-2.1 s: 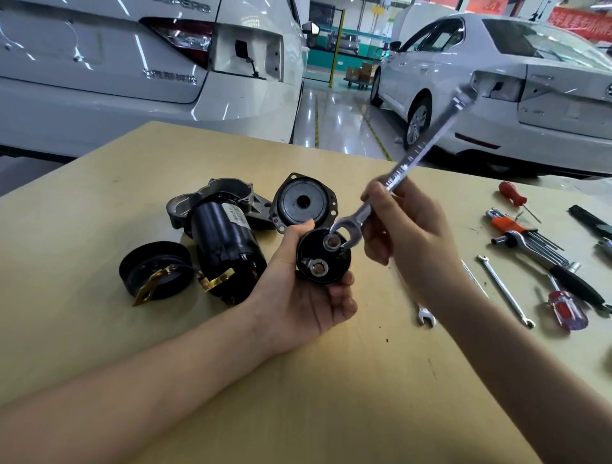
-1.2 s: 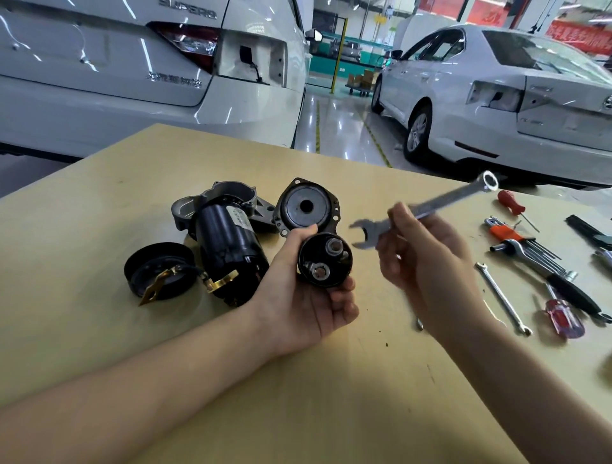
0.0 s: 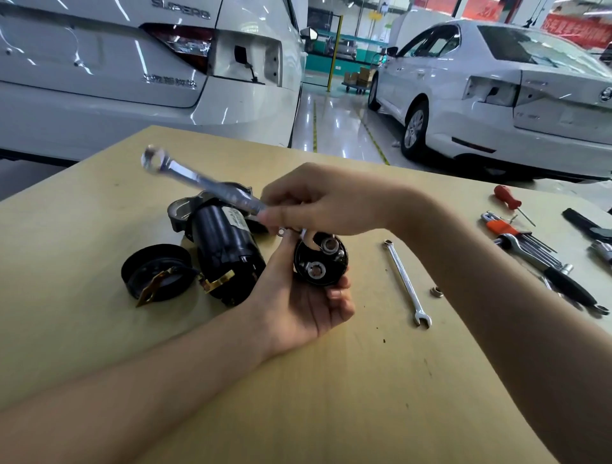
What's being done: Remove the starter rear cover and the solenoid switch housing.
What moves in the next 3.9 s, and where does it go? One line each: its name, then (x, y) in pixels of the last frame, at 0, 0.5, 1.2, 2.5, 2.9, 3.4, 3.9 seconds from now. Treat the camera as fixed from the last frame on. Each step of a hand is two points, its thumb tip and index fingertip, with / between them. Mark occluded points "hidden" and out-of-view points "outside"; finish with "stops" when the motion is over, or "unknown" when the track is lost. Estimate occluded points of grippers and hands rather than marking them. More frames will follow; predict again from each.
large silver combination wrench: (232, 197) (420, 180) (414, 214) (424, 199) (410, 207) (392, 194) (238, 196)
starter solenoid and drive gear assembly: (317, 247) (312, 235) (311, 235) (313, 236) (312, 235) (312, 235) (313, 244)
right hand: (263, 215)/(281, 232) (388, 188)/(382, 208) (380, 215)/(370, 225) (391, 205)/(384, 218) (377, 208)/(371, 220) (359, 200)/(359, 218) (268, 221)/(279, 233)

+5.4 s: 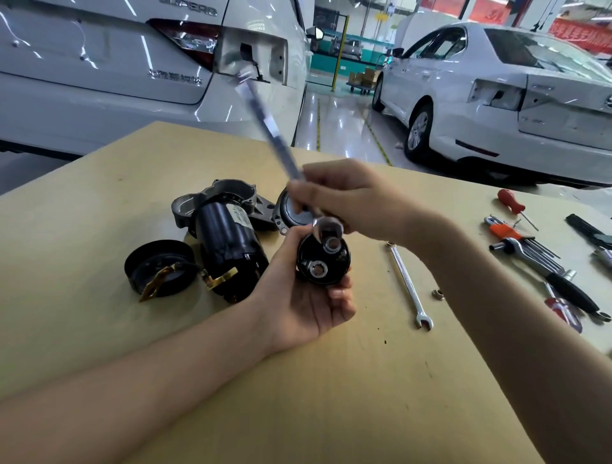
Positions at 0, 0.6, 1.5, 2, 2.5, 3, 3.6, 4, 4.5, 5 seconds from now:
large silver combination wrench: (285, 156) (384, 252) (382, 296) stops
starter solenoid and drive gear assembly: (315, 238) (328, 235) (332, 238) stops
small metal hex nut: (332, 244) (358, 248) (372, 252) (375, 254) stops
left hand: (328, 220)/(349, 264) (338, 222)/(368, 264) (348, 236)/(370, 256) stops
right hand: (288, 184)/(301, 210) (375, 257)/(385, 284) (373, 253)/(372, 258) (388, 271)/(367, 236) (399, 269)/(382, 230) (414, 267)/(396, 221) (415, 268)/(392, 232) (422, 262)/(401, 229) (418, 266)/(390, 234) (364, 260)/(387, 227)

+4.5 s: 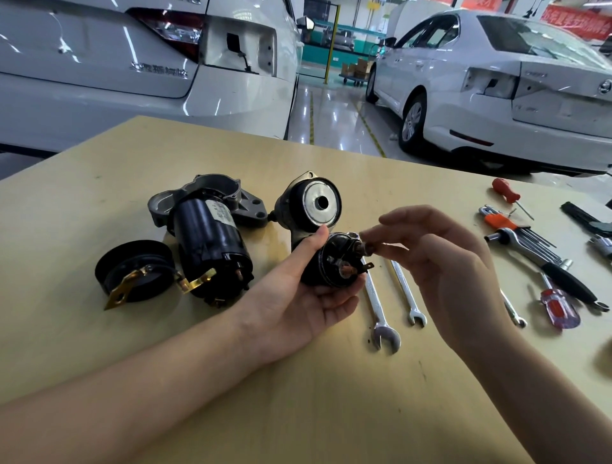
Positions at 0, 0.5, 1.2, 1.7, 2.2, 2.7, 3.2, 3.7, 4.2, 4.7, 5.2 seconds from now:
right hand: (409, 261)/(379, 228) (351, 256)/(375, 220) (354, 255)/(379, 213) (356, 252)/(385, 216) (359, 253)/(378, 235) (362, 260)/(367, 234) (364, 259)/(373, 222) (360, 254)/(378, 217) (353, 249)/(381, 216) (356, 252)/(371, 225) (353, 250)/(362, 228)

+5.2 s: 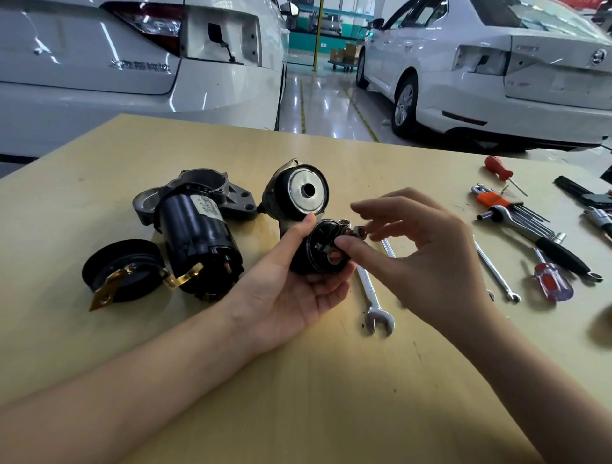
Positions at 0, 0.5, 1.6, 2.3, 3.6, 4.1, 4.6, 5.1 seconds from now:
starter solenoid and drive gear assembly: (306, 221) (306, 221) (306, 222) (306, 222) (314, 223) (324, 242) (329, 247) (329, 232)
small metal hex nut: (361, 232) (361, 234) (362, 234) (379, 214) hidden hidden hidden hidden
left hand: (321, 218)/(348, 238) (323, 219)/(347, 239) (321, 219)/(351, 238) (321, 220)/(349, 239) (293, 218)/(355, 245) (313, 217)/(357, 243) (323, 232)/(363, 252) (291, 202)/(364, 225)
right hand: (342, 236)/(349, 214) (357, 242)/(345, 216) (359, 245)/(350, 231) (374, 221)/(372, 190) (323, 251)/(343, 225) (359, 231)/(353, 224) (358, 221)/(348, 231) (326, 280)/(343, 230)

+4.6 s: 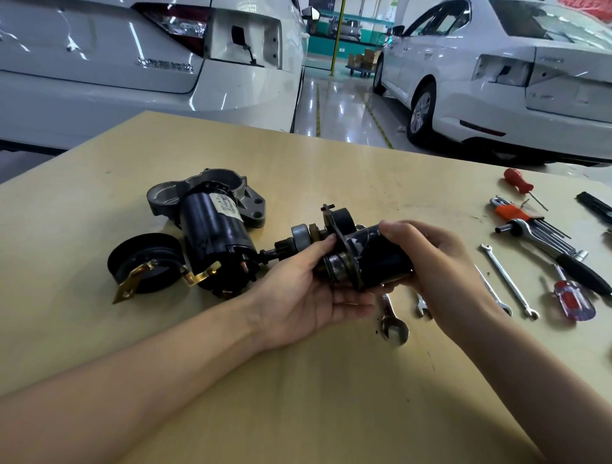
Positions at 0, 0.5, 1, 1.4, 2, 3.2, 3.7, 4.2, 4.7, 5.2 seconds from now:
starter solenoid and drive gear assembly: (346, 251) (348, 236) (387, 238) (389, 251) (382, 243) (366, 265) (383, 248) (378, 253) (392, 222) (389, 224)
left hand: (341, 236)/(379, 258) (312, 204)/(381, 231) (355, 234)/(333, 225) (383, 256)/(351, 212) (375, 218)/(355, 212) (387, 237)/(384, 259) (384, 244)/(384, 263) (370, 236)/(386, 270) (336, 231)/(389, 237) (323, 183)/(335, 177)
right hand: (378, 227)/(365, 236) (344, 283)/(363, 235) (378, 293)/(387, 236) (404, 299)/(399, 244) (401, 229)/(397, 213) (385, 238)/(394, 238) (419, 221)/(421, 229) (409, 221)/(414, 230) (405, 209)/(378, 221) (390, 230)/(349, 247)

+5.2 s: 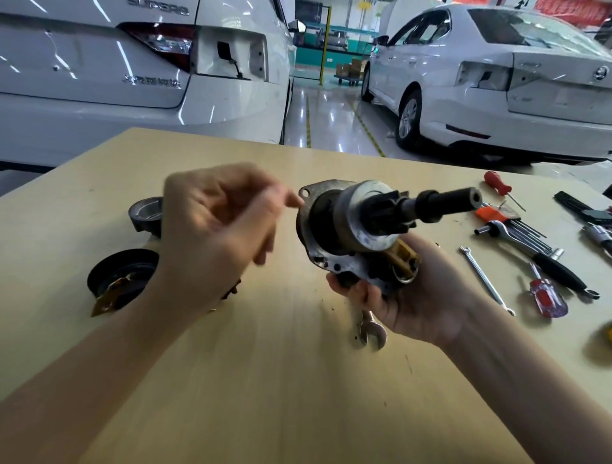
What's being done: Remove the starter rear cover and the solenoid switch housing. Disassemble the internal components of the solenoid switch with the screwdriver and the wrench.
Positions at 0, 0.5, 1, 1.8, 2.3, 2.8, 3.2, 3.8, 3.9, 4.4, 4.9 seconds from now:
starter solenoid and drive gear assembly: (361, 232) (332, 229) (307, 212) (340, 210) (327, 249) (325, 263) (325, 264) (326, 264) (328, 265) (331, 267) (339, 274)
screwdriver with translucent red handle: (546, 294) (546, 294) (546, 294) (546, 294) (546, 294) (546, 294) (546, 294) (546, 294) (546, 294) (465, 270) (385, 247)
left hand: (289, 197)/(302, 190) (338, 250)/(329, 186) (313, 214)/(300, 158) (267, 179)/(319, 195) (348, 270)/(336, 249) (337, 252)/(341, 250) (345, 249)/(330, 266) (322, 243)/(320, 269) (321, 242)/(318, 272) (326, 248)/(315, 289) (344, 261)/(336, 281)
right hand: (362, 238)/(326, 256) (362, 227)/(314, 254) (366, 241)/(309, 230) (366, 215)/(376, 188) (340, 235)/(352, 173) (334, 231)/(332, 206) (331, 229)/(327, 208) (377, 230)/(359, 212) (423, 227)/(407, 215) (534, 276)/(533, 269) (355, 241)/(344, 247)

